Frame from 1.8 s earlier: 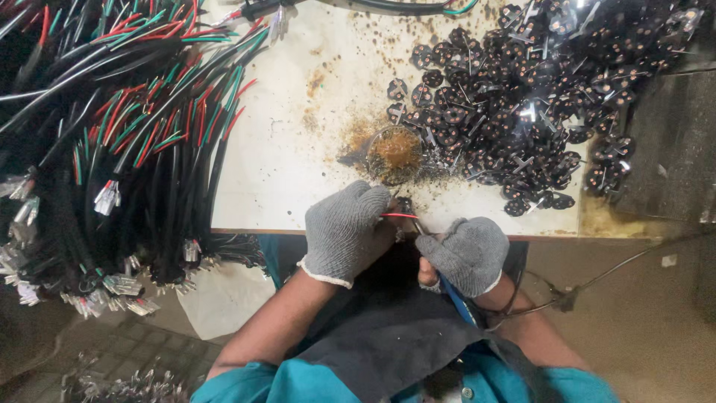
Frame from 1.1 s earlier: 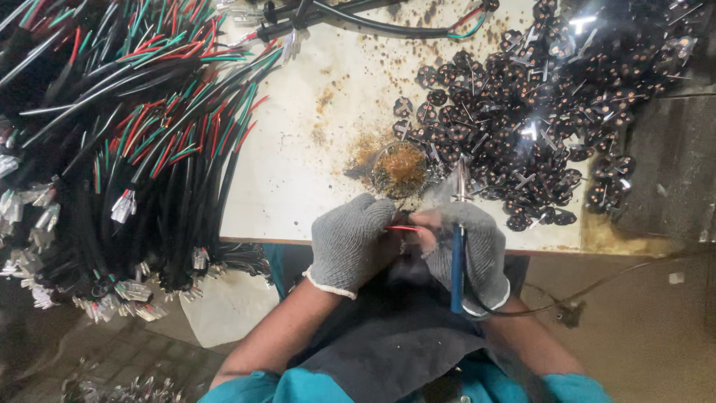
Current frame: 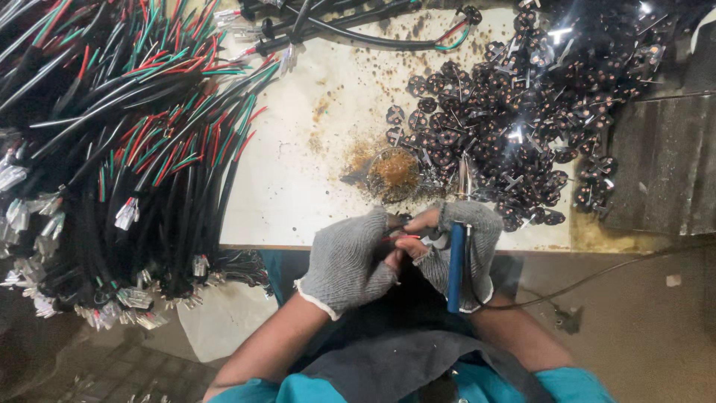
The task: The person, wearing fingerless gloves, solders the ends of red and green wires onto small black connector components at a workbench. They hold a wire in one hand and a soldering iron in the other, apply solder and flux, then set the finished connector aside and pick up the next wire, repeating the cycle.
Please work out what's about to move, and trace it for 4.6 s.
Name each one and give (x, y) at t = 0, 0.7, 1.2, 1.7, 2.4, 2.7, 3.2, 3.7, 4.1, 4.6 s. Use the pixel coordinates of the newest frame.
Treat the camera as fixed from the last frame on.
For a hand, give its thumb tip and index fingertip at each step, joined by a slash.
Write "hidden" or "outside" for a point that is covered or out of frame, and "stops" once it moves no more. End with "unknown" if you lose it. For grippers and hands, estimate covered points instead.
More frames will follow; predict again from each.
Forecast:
blue-handled soldering iron: (459, 233) (477, 247) (473, 259) (473, 254) (476, 248) (482, 249) (468, 252) (472, 258) (485, 241) (471, 242)
black cable with red and green wires: (394, 237) (401, 252) (398, 253) (394, 246) (396, 254) (392, 254) (393, 256) (395, 262) (347, 180) (349, 179)
small round black connector: (401, 221) (403, 225) (402, 226) (396, 221) (407, 225) (405, 225) (405, 228) (400, 229) (357, 143) (359, 143)
left hand: (398, 256)/(395, 227) (401, 263)/(391, 260) (396, 255)/(391, 250) (393, 250)/(389, 248) (400, 262)/(399, 258) (405, 259)/(397, 258) (404, 265)/(396, 259) (404, 267)/(394, 268) (366, 181)/(355, 181) (367, 182)/(356, 182)
right hand: (397, 236)/(412, 229) (422, 239)/(424, 246) (412, 260)/(423, 256) (411, 265)/(421, 245) (420, 257)/(424, 253) (425, 255)/(428, 245) (411, 252)/(420, 255) (413, 267)/(425, 268) (435, 226)/(442, 226) (419, 243)/(422, 238)

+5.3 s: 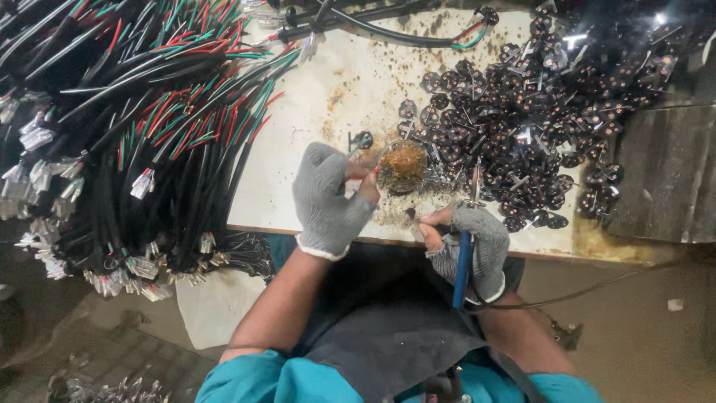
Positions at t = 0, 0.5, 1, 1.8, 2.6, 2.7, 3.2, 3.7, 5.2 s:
blue-handled soldering iron: (467, 235) (477, 257) (446, 238) (445, 240) (450, 281) (446, 285) (443, 284) (452, 286) (501, 221)
black cable with red and green wires: (358, 174) (395, 263) (390, 228) (396, 227) (395, 221) stops
small round black connector: (362, 140) (421, 235) (406, 220) stops
left hand: (375, 177)/(362, 178) (409, 284)/(400, 272) (397, 230)/(390, 224) (397, 226)/(394, 218) (403, 220)/(391, 218) (400, 221)/(392, 219) (398, 228)/(393, 218) (397, 230)/(391, 219) (401, 223)/(392, 221)
right hand: (421, 222)/(428, 218) (417, 243)/(430, 231) (413, 225)/(420, 213) (405, 230)/(419, 218) (429, 272)/(431, 256) (430, 277)/(425, 256) (427, 277)/(419, 258) (434, 276)/(428, 260) (465, 202)/(470, 198)

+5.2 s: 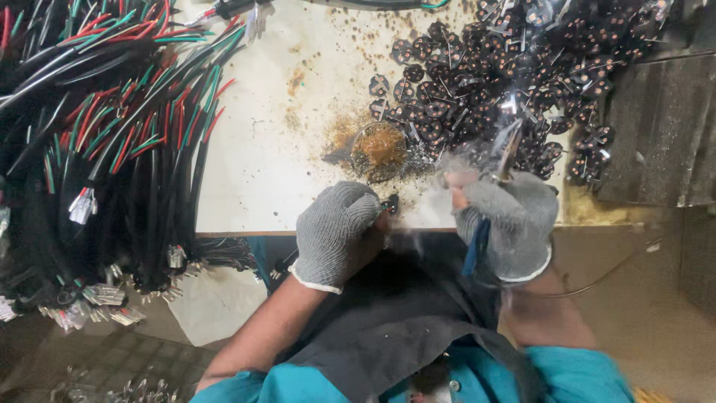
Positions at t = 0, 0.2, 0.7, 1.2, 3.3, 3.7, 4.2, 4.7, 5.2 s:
blue-handled soldering iron: (490, 205) (478, 225) (452, 235) (423, 217) (432, 228) (434, 230) (432, 236) (465, 239) (493, 246)
black cable with red and green wires: (379, 209) (380, 210) (378, 217) (383, 217) outside stops
small round black connector: (392, 204) (389, 204) (391, 205) (393, 206) outside stops
black cable with red and green wires: hidden hidden hidden hidden hidden hidden (118, 78) (266, 202) (371, 257)
small round black connector: hidden (426, 194) (413, 214) hidden (397, 204) stops
left hand: (383, 215)/(374, 213) (383, 214)/(375, 211) (380, 216)/(370, 216) (381, 218)/(374, 217) outside/(579, 395) (267, 189)/(255, 170) (173, 91)/(159, 78) (266, 218)/(261, 196) (370, 271)/(377, 248)
right hand: (450, 186)/(456, 183) (436, 205)/(451, 196) (416, 220)/(414, 214) (400, 208)/(402, 190) (410, 224)/(406, 210) (398, 222)/(409, 207) (405, 222)/(407, 212) (409, 227)/(422, 197) (424, 239)/(425, 236)

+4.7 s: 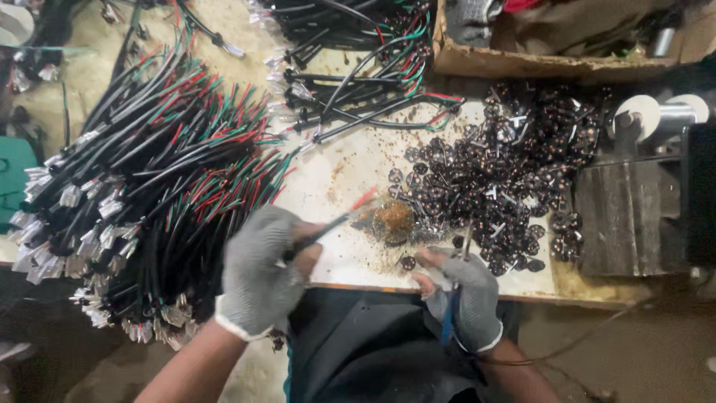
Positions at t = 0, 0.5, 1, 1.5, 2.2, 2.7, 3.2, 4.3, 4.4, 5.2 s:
blue-handled soldering iron: (456, 287) (478, 293) (463, 298) (468, 294) (463, 288) (458, 282) (448, 273) (438, 280) (452, 276) (447, 325)
black cable with red and green wires: (313, 236) (382, 298) (392, 293) (394, 287) (388, 294) (387, 297) (360, 222) (374, 278) (382, 278) (394, 271)
left hand: (311, 248)/(311, 231) (381, 313)/(388, 293) (398, 297)/(400, 292) (403, 296)/(397, 288) (400, 296)/(395, 292) (402, 299)/(394, 294) (373, 228)/(361, 223) (385, 280)/(380, 276) (386, 284)/(386, 275) (392, 277)/(391, 269)
right hand: (413, 275)/(422, 251) (424, 284)/(425, 282) (416, 287)/(413, 281) (419, 291)/(421, 290) (411, 295)/(419, 296) (413, 293)/(426, 281) (418, 259)/(422, 256) (400, 273)/(413, 261) (424, 286)/(433, 270) (429, 318)/(426, 303)

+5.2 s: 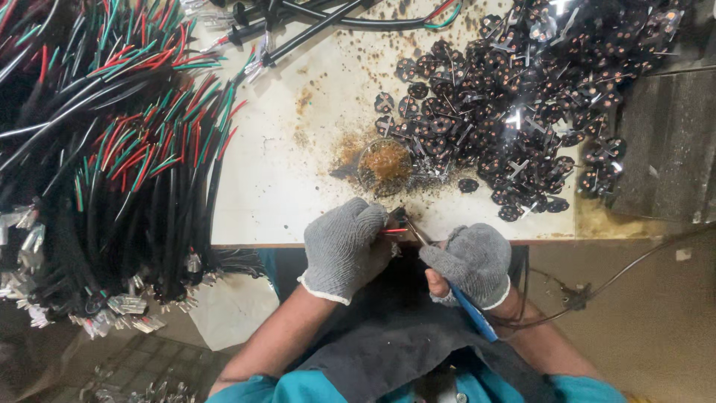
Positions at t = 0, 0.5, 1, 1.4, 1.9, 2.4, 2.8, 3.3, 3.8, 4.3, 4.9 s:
blue-handled soldering iron: (450, 280) (446, 285) (452, 280) (443, 286) (448, 283) (462, 253) (443, 237) (450, 238) (465, 272) (467, 261) (456, 267)
black cable with red and green wires: (388, 229) (388, 230) (388, 230) (387, 230) (386, 230) (386, 230) (386, 231) (386, 232) (393, 265) (395, 272) (387, 265)
small round black connector: (397, 217) (397, 216) (397, 217) (397, 216) (397, 216) (397, 218) (396, 218) (397, 216) (407, 250) (401, 230) (392, 221)
left hand: (385, 235)/(384, 228) (386, 236)/(382, 226) (385, 239)/(379, 228) (385, 238)/(380, 225) (386, 239)/(382, 224) (391, 237)/(381, 228) (395, 236)/(381, 229) (393, 238)/(381, 226) (388, 270)/(385, 265) (396, 282)/(388, 267) (388, 277)/(382, 270)
right hand: (430, 272)/(425, 257) (428, 274)/(427, 259) (429, 268)/(421, 238) (430, 273)/(420, 245) (428, 270)/(428, 246) (424, 232)/(431, 226) (415, 228)/(408, 216) (392, 239)/(405, 232) (406, 263)/(410, 263) (410, 275)/(419, 269) (405, 269)/(412, 263)

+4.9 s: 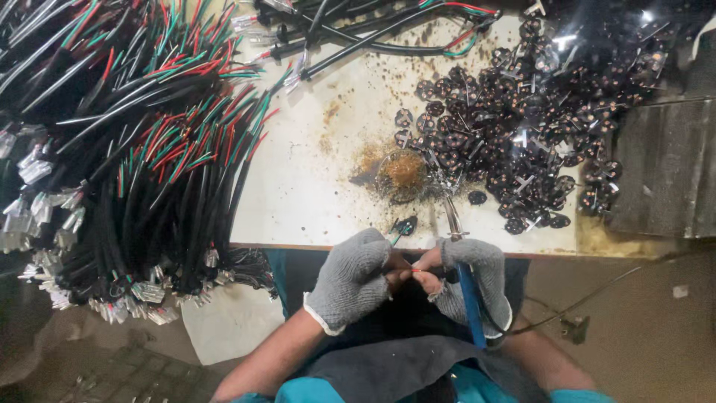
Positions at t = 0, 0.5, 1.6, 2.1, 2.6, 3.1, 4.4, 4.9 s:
blue-handled soldering iron: (465, 271) (468, 271) (477, 235) (474, 247) (455, 253) (444, 247) (445, 303) (457, 297)
black cable with red and green wires: (401, 266) (395, 272) (349, 168) (331, 200) (400, 284) (401, 235) stops
small round black connector: (406, 225) (385, 234) (361, 135) (341, 159) (423, 246) (410, 230) (406, 229) (404, 227)
left hand: (401, 277)/(396, 270) (403, 278)/(391, 272) (371, 173)/(360, 171) (361, 207)/(354, 207) (404, 294)/(400, 281) (396, 240)/(394, 232) (393, 246)/(393, 232) (396, 239)/(395, 231)
right hand: (417, 270)/(424, 266) (418, 266)/(423, 264) (437, 222)/(442, 221) (433, 227)/(437, 227) (422, 244)/(422, 237) (413, 239)/(422, 233) (432, 296)/(435, 296) (431, 281)/(434, 290)

